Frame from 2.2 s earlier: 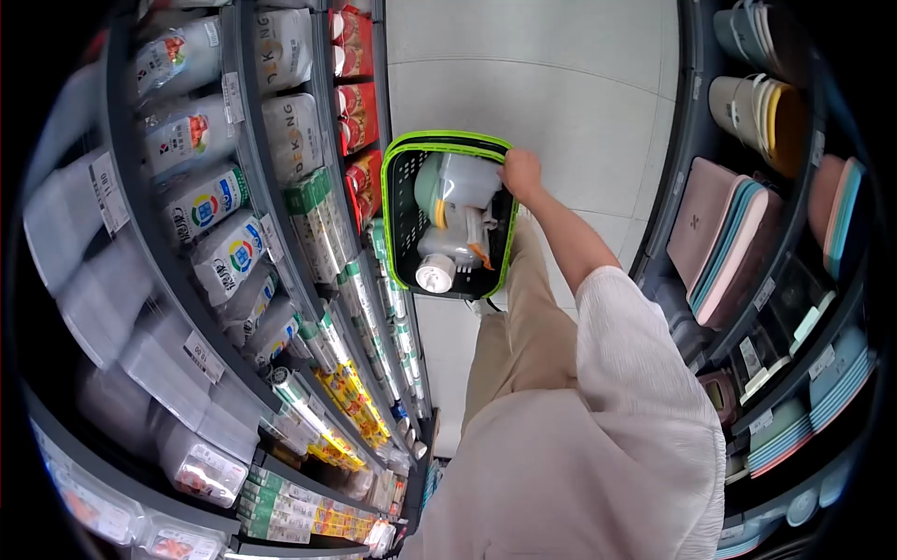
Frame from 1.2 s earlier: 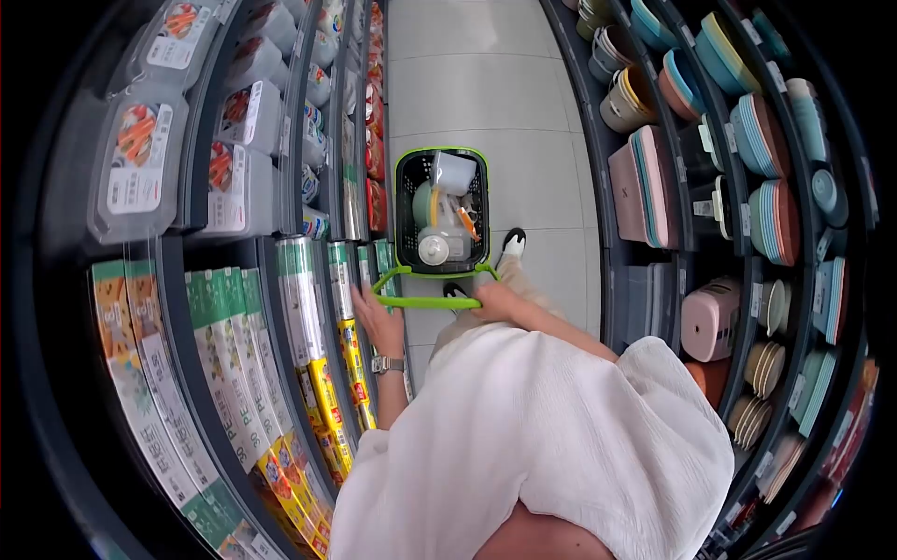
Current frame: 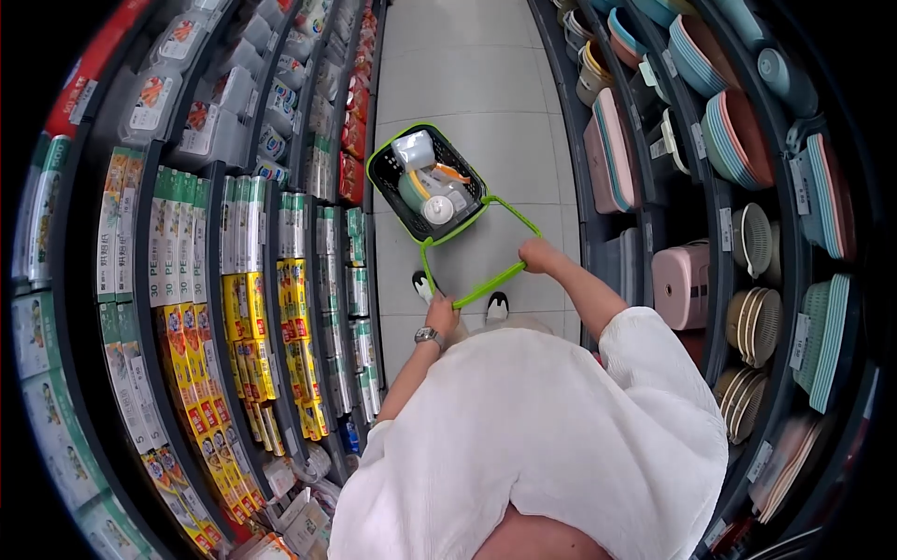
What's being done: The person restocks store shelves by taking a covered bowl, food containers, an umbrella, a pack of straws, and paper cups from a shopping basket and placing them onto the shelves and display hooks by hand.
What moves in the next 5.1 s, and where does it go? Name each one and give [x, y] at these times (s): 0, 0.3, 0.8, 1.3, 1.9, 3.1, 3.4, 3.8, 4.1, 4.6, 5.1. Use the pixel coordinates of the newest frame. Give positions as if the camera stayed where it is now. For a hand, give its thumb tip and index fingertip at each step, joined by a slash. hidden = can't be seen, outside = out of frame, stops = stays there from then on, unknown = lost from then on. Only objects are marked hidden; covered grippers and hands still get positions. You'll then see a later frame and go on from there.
black shopping basket with green handle: [428, 182] [460, 210] [481, 284] [483, 374] [492, 444] [456, 522] [458, 530] [464, 543] [465, 555] outside outside
left hand: [455, 307]/[450, 302] [475, 340]/[471, 335] [480, 407]/[474, 401] [467, 461]/[462, 457] [469, 503]/[465, 499] [448, 555]/[443, 550] outside/[441, 557] outside outside outside outside
right hand: [526, 264]/[529, 261] [555, 302]/[555, 299] [556, 382]/[556, 378] [530, 447]/[533, 440] [517, 508]/[524, 500] [480, 555]/[486, 550] [481, 556]/[484, 550] outside outside outside outside

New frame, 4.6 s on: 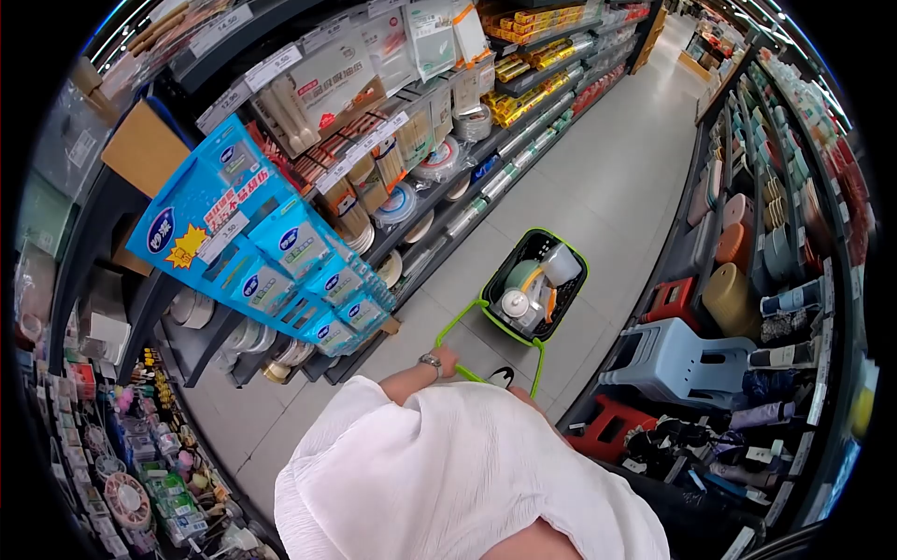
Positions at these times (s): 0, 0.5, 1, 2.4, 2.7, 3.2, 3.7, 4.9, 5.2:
black shopping basket with green handle: [534, 286] [493, 311] [472, 352] [368, 431] [348, 434] [362, 431] [384, 408] [392, 405] [392, 405]
white ceramic bowl: [514, 304] [514, 304] [514, 304] [514, 304] [514, 304] [514, 304] [514, 304] [349, 412] [350, 413]
white ceramic lid with knob: [514, 302] [514, 302] [514, 302] [514, 302] [514, 302] [514, 302] [514, 302] [348, 412] [349, 412]
left hand: [451, 370]/[449, 366] [413, 402]/[413, 397] [377, 428]/[379, 424] [288, 450]/[291, 445] [279, 445]/[282, 436] [315, 441]/[315, 425] [339, 436]/[337, 433] [343, 397]/[342, 394] [352, 398]/[352, 398]
right hand: [501, 398]/[504, 398] [453, 436]/[465, 433] [429, 461]/[434, 460] [315, 487]/[325, 486] [309, 488]/[317, 487] [355, 461]/[362, 461] [425, 422]/[430, 421] [361, 421]/[361, 423] [366, 411]/[361, 408]

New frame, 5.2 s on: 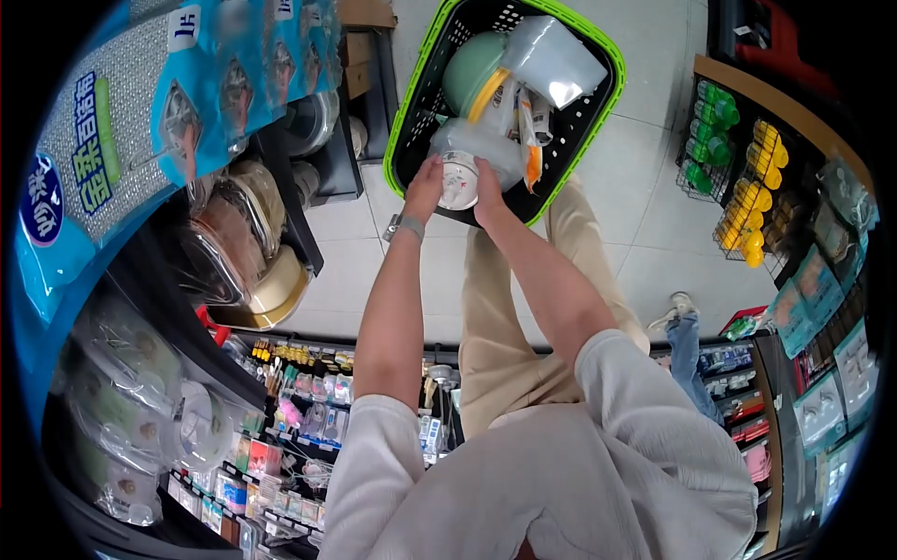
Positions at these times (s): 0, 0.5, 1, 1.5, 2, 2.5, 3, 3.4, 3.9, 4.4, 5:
white ceramic bowl: [457, 183] [518, 270] hidden hidden hidden hidden hidden hidden hidden outside outside
white ceramic lid with knob: [455, 183] [519, 271] hidden hidden hidden hidden hidden hidden hidden outside outside
left hand: [437, 158]/[437, 157] [487, 245]/[477, 214] unknown
right hand: [478, 155]/[465, 156] [535, 211]/[522, 207] unknown

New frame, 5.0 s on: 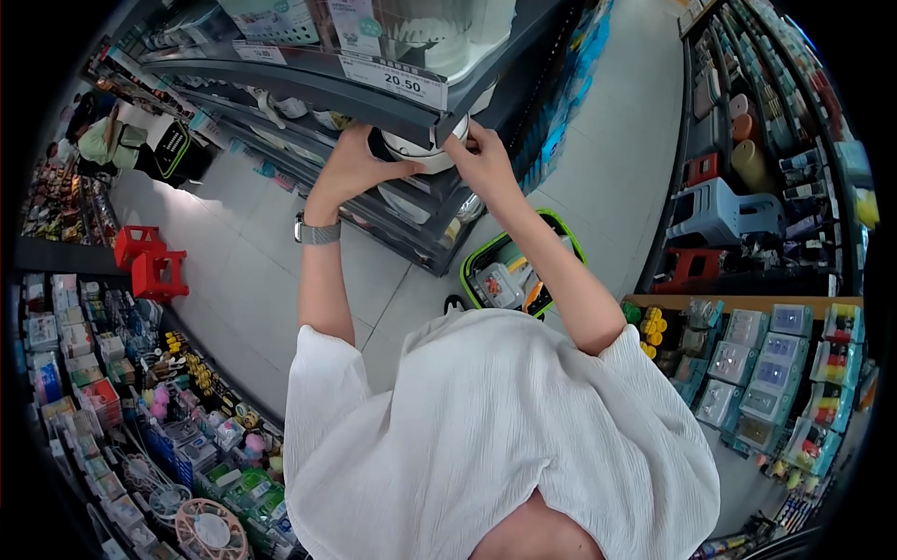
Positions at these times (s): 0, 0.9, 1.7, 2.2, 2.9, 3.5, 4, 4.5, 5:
black shopping basket with green handle: [521, 270] [521, 270] [521, 270] [532, 266] [547, 258] [597, 245] [595, 239] [618, 220] [625, 213]
white ceramic lid with knob: [421, 141] [425, 123] stops
left hand: [419, 171]/[407, 124] [417, 177]/[400, 163] [453, 337]/[443, 342] [460, 386]/[450, 395] [472, 379]/[461, 385] [548, 267]/[545, 235] [518, 311]/[516, 301] [564, 301]/[563, 299] [571, 263]/[568, 264]
right hand: [439, 132]/[446, 133] [534, 165]/[537, 160] [580, 328]/[578, 333] [593, 279]/[591, 279] [608, 264]/[610, 266] [603, 306]/[603, 303] [568, 350]/[571, 348] [611, 335]/[615, 334] [618, 311]/[619, 310]

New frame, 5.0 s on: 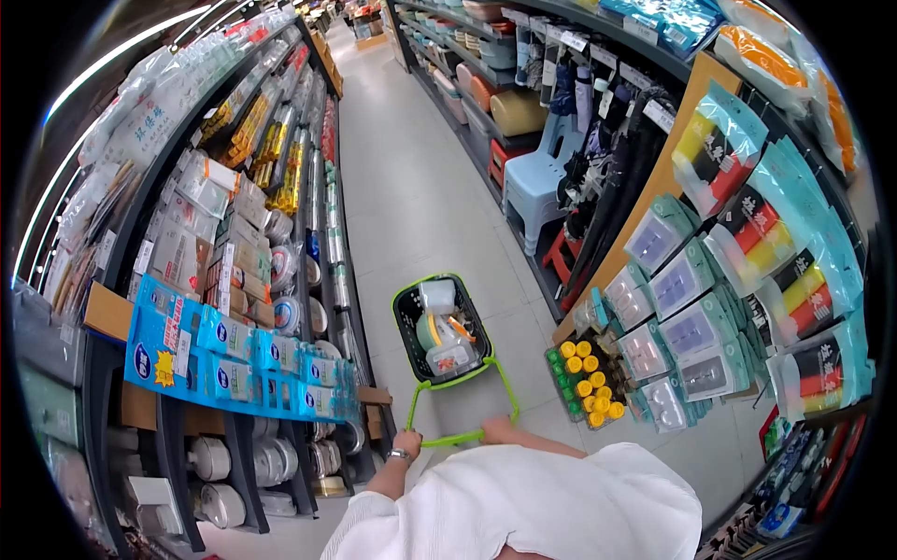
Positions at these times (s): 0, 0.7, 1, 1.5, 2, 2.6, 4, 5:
black shopping basket with green handle: [442, 330] [432, 305] [416, 275] [394, 224] [404, 199] [412, 153] [387, 114] [392, 88]
left hand: [415, 441]/[416, 441] [416, 408]/[415, 404] [383, 378]/[385, 376] [368, 313]/[370, 312] [365, 281]/[364, 281] [391, 212]/[390, 213] [393, 157]/[394, 157] [412, 101]/[409, 106]
right hand: [484, 439]/[489, 433] [468, 406]/[474, 400] [440, 378]/[445, 374] [417, 309]/[422, 305] [415, 279]/[418, 279] [434, 201]/[434, 200] [430, 135]/[432, 134] [438, 92]/[438, 93]

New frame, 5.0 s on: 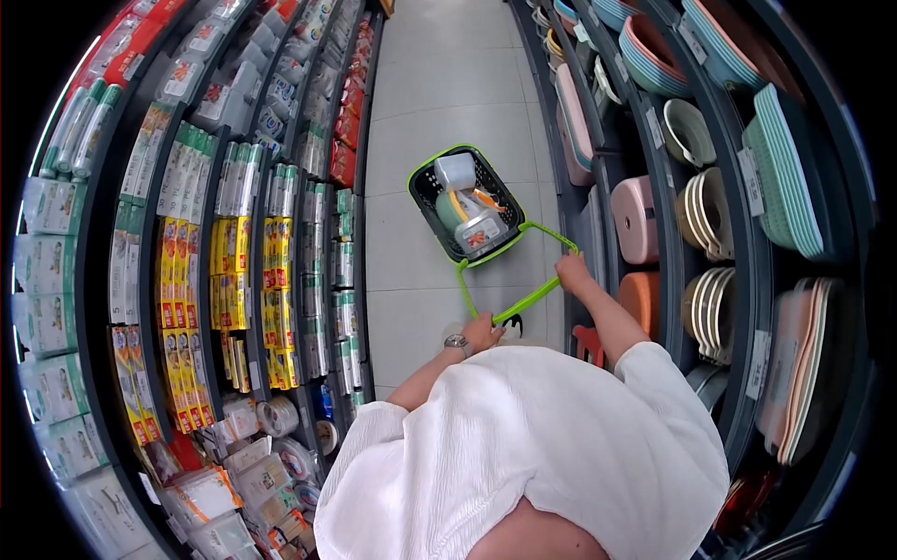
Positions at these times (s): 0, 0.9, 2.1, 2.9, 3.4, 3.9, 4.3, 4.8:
black shopping basket with green handle: [467, 206] [397, 131] [358, 69] [334, 58] [322, 58] [332, 48] [350, 44] [370, 78]
left hand: [500, 328]/[490, 323] [423, 203]/[419, 201] [348, 131]/[336, 127] [317, 97]/[313, 92] [308, 80]/[306, 74] [317, 60]/[316, 55] [341, 43]/[335, 40] [371, 75]/[370, 80]
right hand: [565, 274]/[564, 272] [492, 155]/[493, 154] [375, 117]/[385, 115] [341, 95]/[353, 91] [335, 78]/[343, 76] [344, 57]/[349, 55] [368, 41]/[372, 41] [391, 61]/[396, 62]

